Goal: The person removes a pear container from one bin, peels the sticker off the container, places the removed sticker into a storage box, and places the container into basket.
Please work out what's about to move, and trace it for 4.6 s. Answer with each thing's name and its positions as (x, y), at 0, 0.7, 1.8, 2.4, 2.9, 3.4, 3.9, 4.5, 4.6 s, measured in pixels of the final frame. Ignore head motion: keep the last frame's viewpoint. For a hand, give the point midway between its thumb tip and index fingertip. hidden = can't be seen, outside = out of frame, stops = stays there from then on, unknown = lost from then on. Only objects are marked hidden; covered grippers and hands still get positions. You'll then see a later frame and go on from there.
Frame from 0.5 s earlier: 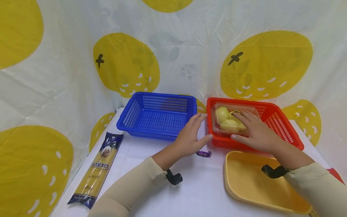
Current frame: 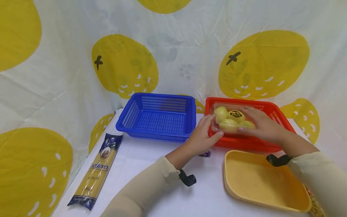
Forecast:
right hand: (241, 119) (255, 112) (264, 111) unknown

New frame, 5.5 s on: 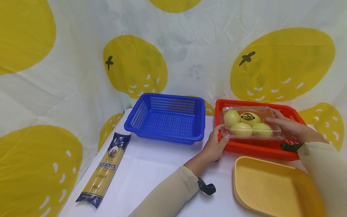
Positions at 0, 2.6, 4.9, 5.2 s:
clear plastic container of pears: hidden (261, 108) (229, 127) (221, 131)
black and gold sticker: hidden (259, 100) (228, 117) (221, 122)
left hand: (232, 130) (224, 121) (188, 123) (182, 125)

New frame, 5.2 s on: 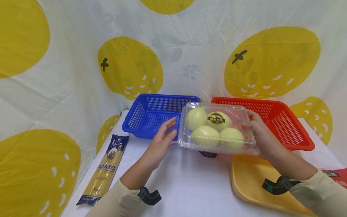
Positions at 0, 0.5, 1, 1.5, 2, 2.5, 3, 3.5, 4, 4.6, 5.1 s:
clear plastic container of pears: (217, 128) (206, 138) (192, 146) (179, 153) (168, 161) (161, 165) (158, 169) (158, 166) (158, 162) (157, 159) (156, 160)
black and gold sticker: (216, 119) (206, 129) (193, 136) (181, 144) (170, 152) (163, 157) (158, 161) (158, 158) (158, 154) stops
left hand: (179, 124) (166, 131) (156, 138) (144, 142) (134, 147) (134, 150) (135, 150) (140, 145) (142, 141) stops
right hand: (247, 116) (237, 125) (224, 134) (212, 141) (200, 149) (192, 155) (187, 158) (187, 156) (186, 152) (184, 149) (184, 148)

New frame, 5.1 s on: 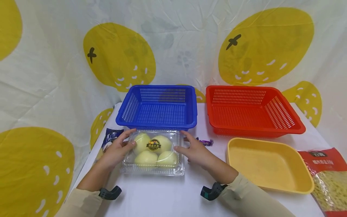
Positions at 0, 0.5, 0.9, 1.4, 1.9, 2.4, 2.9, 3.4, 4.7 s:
right hand: (181, 139) (179, 145) (169, 147) (159, 145) (157, 145) (156, 142) (155, 141) (155, 142) (164, 137)

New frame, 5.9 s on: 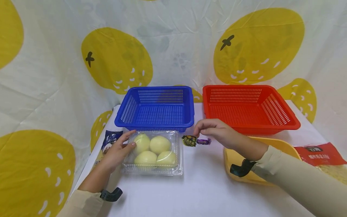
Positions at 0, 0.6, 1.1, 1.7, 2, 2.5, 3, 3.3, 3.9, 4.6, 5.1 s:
black and gold sticker: (189, 140) (211, 141) (231, 145) (241, 158) (243, 165) stops
right hand: (202, 133) (224, 133) (243, 137) (252, 150) (250, 159) (250, 163) (250, 164) (249, 162) (237, 159) (208, 146) (191, 146)

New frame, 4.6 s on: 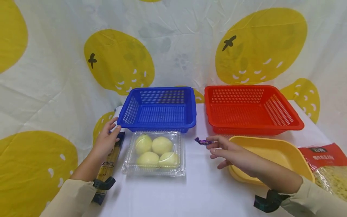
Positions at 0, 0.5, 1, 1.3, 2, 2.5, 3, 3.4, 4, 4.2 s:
clear plastic container of pears: (155, 153) (155, 153) (155, 153) (155, 153) (155, 153) (158, 155) (163, 157) (171, 152) (172, 132) (172, 122)
left hand: (121, 121) (124, 118) (127, 118) (128, 118) (130, 119) (130, 120) (129, 120) (127, 119) stops
right hand: (210, 147) (193, 146) (184, 142) (181, 140) (180, 138) (182, 139) (186, 141) (196, 134) (201, 113) (199, 105)

